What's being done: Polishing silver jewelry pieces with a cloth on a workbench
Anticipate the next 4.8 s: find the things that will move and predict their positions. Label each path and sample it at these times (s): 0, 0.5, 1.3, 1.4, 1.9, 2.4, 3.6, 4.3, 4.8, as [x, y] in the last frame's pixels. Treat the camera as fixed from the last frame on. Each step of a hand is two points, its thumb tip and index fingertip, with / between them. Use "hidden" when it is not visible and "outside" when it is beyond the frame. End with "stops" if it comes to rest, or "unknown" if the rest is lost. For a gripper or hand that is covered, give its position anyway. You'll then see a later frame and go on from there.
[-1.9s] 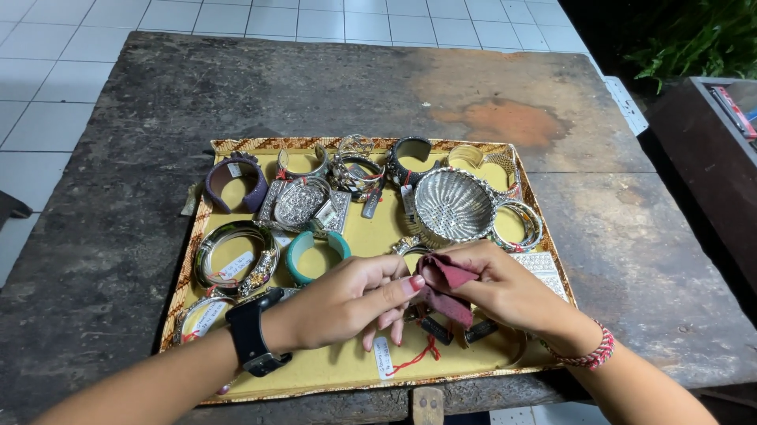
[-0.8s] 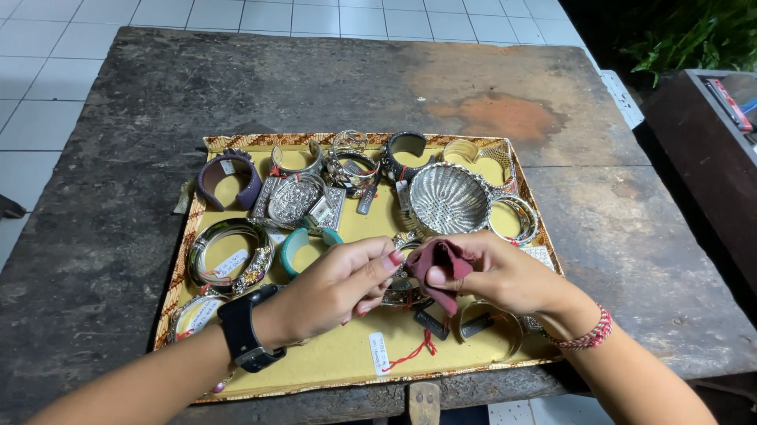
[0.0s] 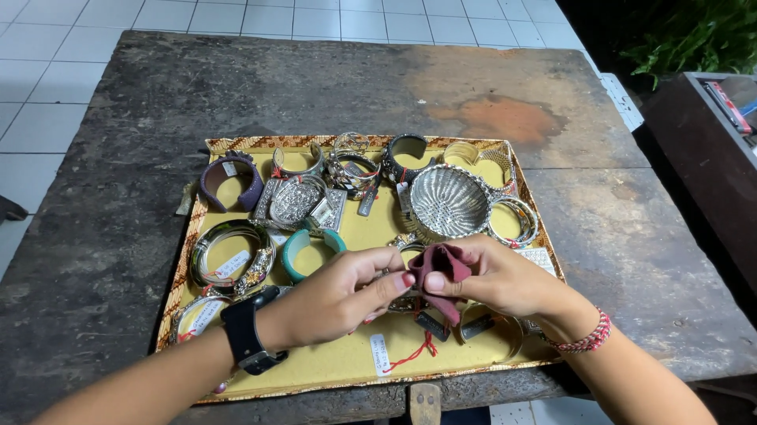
maroon polishing cloth: [439, 273] [439, 270] [440, 268] [440, 273] [433, 294] [442, 327] [443, 292] [425, 285] [429, 277]
ornate silver bangle: [405, 295] [403, 293] [398, 292] [396, 297] [374, 325] hidden [401, 307] hidden hidden
left hand: [408, 274]/[404, 298] [406, 274]/[402, 299] [404, 271]/[403, 291] [402, 277]/[399, 295] [397, 312]/[410, 336] [420, 344]/[388, 367] [412, 318]/[429, 321] [415, 340]/[424, 326] [411, 320]/[413, 322]
right hand: [420, 288]/[433, 309] [419, 285]/[432, 309] [419, 292]/[423, 308] [419, 296]/[425, 315] [412, 319]/[425, 334] [424, 342]/[449, 350] [426, 309]/[420, 303] [409, 306]/[408, 296] [412, 296]/[428, 294]

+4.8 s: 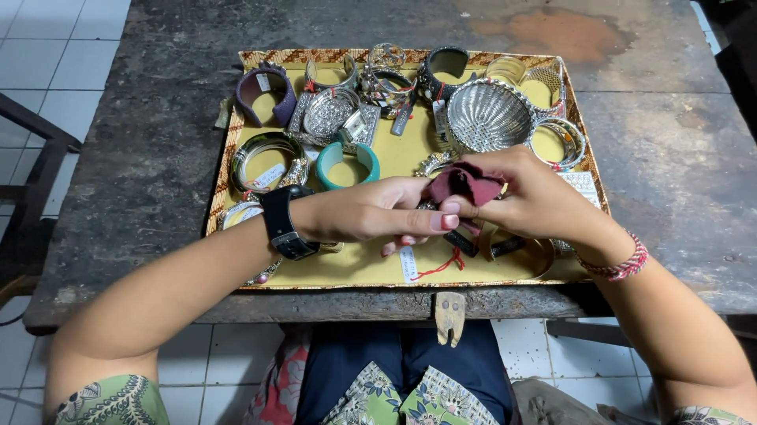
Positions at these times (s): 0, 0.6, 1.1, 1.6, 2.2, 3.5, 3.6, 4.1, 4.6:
maroon polishing cloth: [465, 188] [469, 191] [471, 190] [470, 198] [479, 196] [481, 160] [493, 143] [467, 183] [478, 185]
ornate silver bangle: hidden [426, 200] [424, 194] [418, 199] [431, 202] [445, 183] [447, 177] [435, 191] [431, 186]
left hand: [447, 218]/[447, 228] [446, 220]/[461, 219] [448, 210]/[460, 224] [454, 213]/[423, 229] [445, 198]/[424, 229] [439, 175]/[427, 211] [435, 170]/[422, 204] [434, 183]/[426, 210] [430, 172]/[410, 209]
right hand: [446, 206]/[463, 206] [448, 211]/[446, 206] [452, 208]/[453, 207] [450, 214]/[450, 212] [455, 212]/[463, 220] [475, 156]/[462, 172] [495, 140]/[482, 148] [450, 191]/[461, 184] [456, 191]/[433, 182]

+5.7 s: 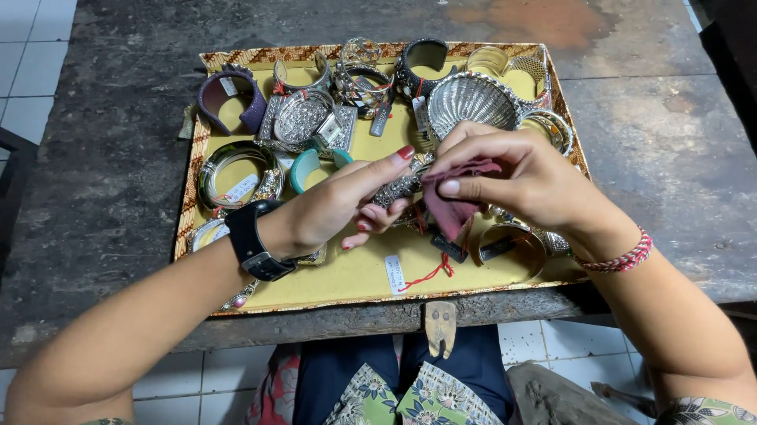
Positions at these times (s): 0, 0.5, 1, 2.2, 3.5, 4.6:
maroon polishing cloth: [455, 197] [454, 216] [454, 214] [451, 210] [453, 223] [448, 219]
ornate silver bangle: [399, 190] [401, 211] [409, 216] [407, 226] hidden [400, 230]
left hand: [407, 156]/[400, 215] [411, 181]/[413, 228] [418, 191]/[402, 236] [420, 197]/[435, 233] [425, 210]/[412, 249] [416, 199]/[434, 247]
right hand: [445, 192]/[430, 178] [438, 221]/[442, 202] [438, 204]/[442, 197] [429, 225]/[437, 199] [432, 249]/[441, 256] [422, 243]/[441, 251]

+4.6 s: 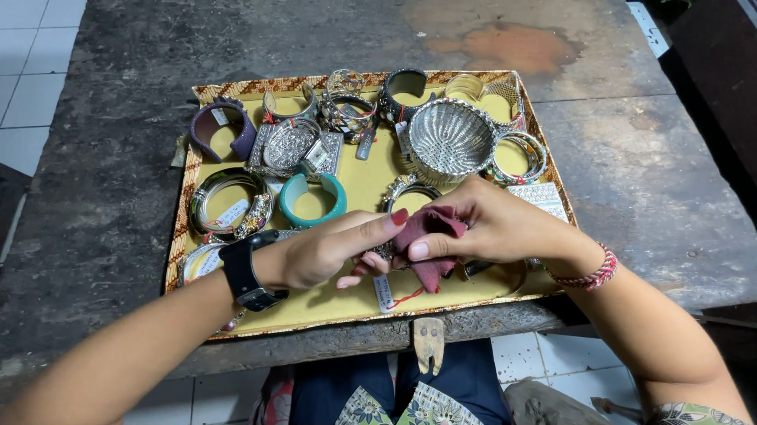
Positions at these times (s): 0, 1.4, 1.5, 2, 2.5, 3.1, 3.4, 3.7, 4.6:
maroon polishing cloth: [428, 238] [429, 209] [423, 211] [425, 198] [423, 196] [443, 225] [452, 222] [444, 213] [434, 203]
ornate silver bangle: [384, 250] [389, 206] [388, 207] [402, 223] [392, 222] [394, 223] [401, 222] [399, 231] [380, 210]
left hand: [397, 220]/[418, 265] [400, 217]/[418, 221] [403, 219]/[421, 221] [390, 202]/[421, 209] [405, 226]/[423, 223] [412, 220]/[403, 246] [409, 224]/[397, 251] [412, 232]/[397, 256] [411, 228]/[437, 213]
right hand: [404, 263]/[423, 269] [424, 207]/[408, 193] [419, 213]/[408, 194] [425, 206]/[426, 189] [428, 211]/[423, 213] [426, 231]/[433, 247] [429, 221]/[448, 245] [418, 205]/[430, 231] [419, 207]/[434, 214]

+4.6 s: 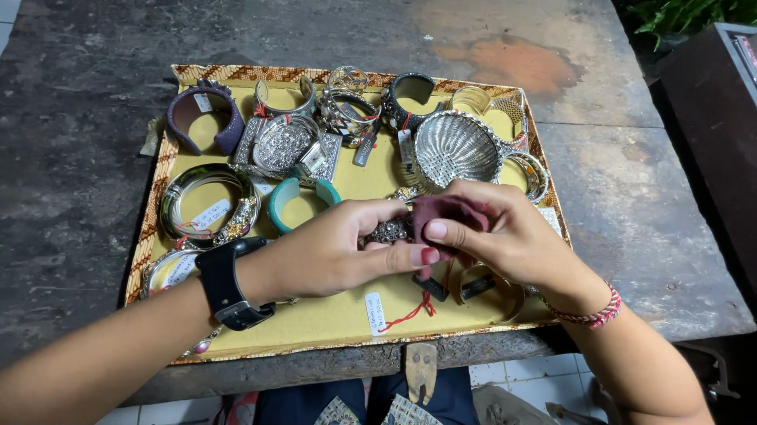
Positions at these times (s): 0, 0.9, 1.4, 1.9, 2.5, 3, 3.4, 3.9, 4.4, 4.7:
maroon polishing cloth: [445, 224] [455, 214] [437, 234] [445, 244] [442, 243] [437, 243] [440, 244] [446, 230] [452, 225] [440, 232]
left hand: [428, 257]/[451, 239] [432, 249]/[453, 240] [432, 260]/[450, 244] [423, 237]/[415, 270] [438, 229]/[402, 273] [426, 222]/[395, 266] [418, 222]/[395, 261] [428, 222]/[409, 259] [424, 234]/[428, 244] [420, 249]/[444, 230]
right hand: [429, 228]/[442, 236] [445, 203]/[440, 204] [420, 243]/[431, 223] [425, 251]/[422, 231] [422, 252]/[415, 241] [425, 227]/[411, 234] [423, 236]/[402, 234] [427, 222]/[402, 219] [442, 224]/[421, 210] [424, 240]/[406, 201]

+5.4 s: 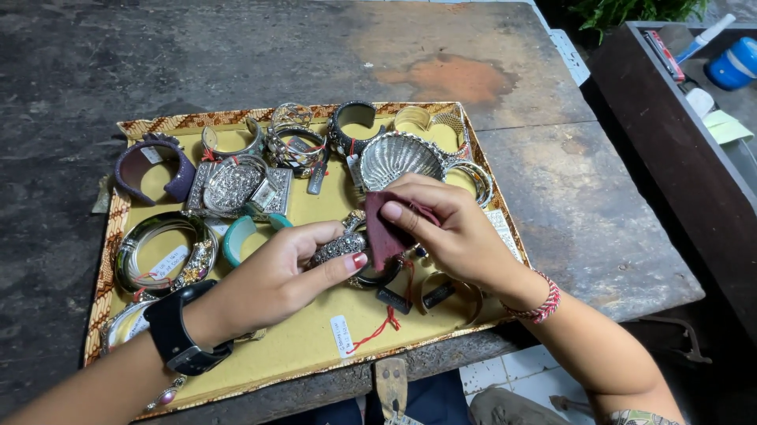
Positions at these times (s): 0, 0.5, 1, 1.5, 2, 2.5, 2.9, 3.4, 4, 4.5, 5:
maroon polishing cloth: [392, 226] [376, 241] [387, 254] [388, 256] [382, 263] [385, 268] [383, 268] [392, 264] [401, 220] [382, 247] [386, 248]
ornate silver bangle: [342, 248] [334, 257] [332, 262] [333, 266] [336, 274] [340, 278] [341, 279] [344, 274] [338, 239] [327, 264] [332, 258]
left hand: [361, 260]/[384, 237] [363, 265]/[388, 257] [366, 278]/[389, 250] [376, 290]/[371, 287] [372, 301]/[367, 288] [367, 312]/[363, 294] [368, 313]/[362, 295] [373, 310]/[365, 297] [361, 259]/[380, 233] [371, 276]/[375, 272] [373, 286]/[374, 285]
right hand: [387, 210]/[371, 208] [371, 251]/[364, 231] [377, 249]/[387, 237] [375, 261]/[383, 248] [369, 268]/[378, 252] [370, 276]/[383, 261] [366, 277]/[382, 260] [364, 281]/[384, 262] [384, 210]/[408, 210] [372, 254]/[370, 231] [372, 254]/[377, 238]

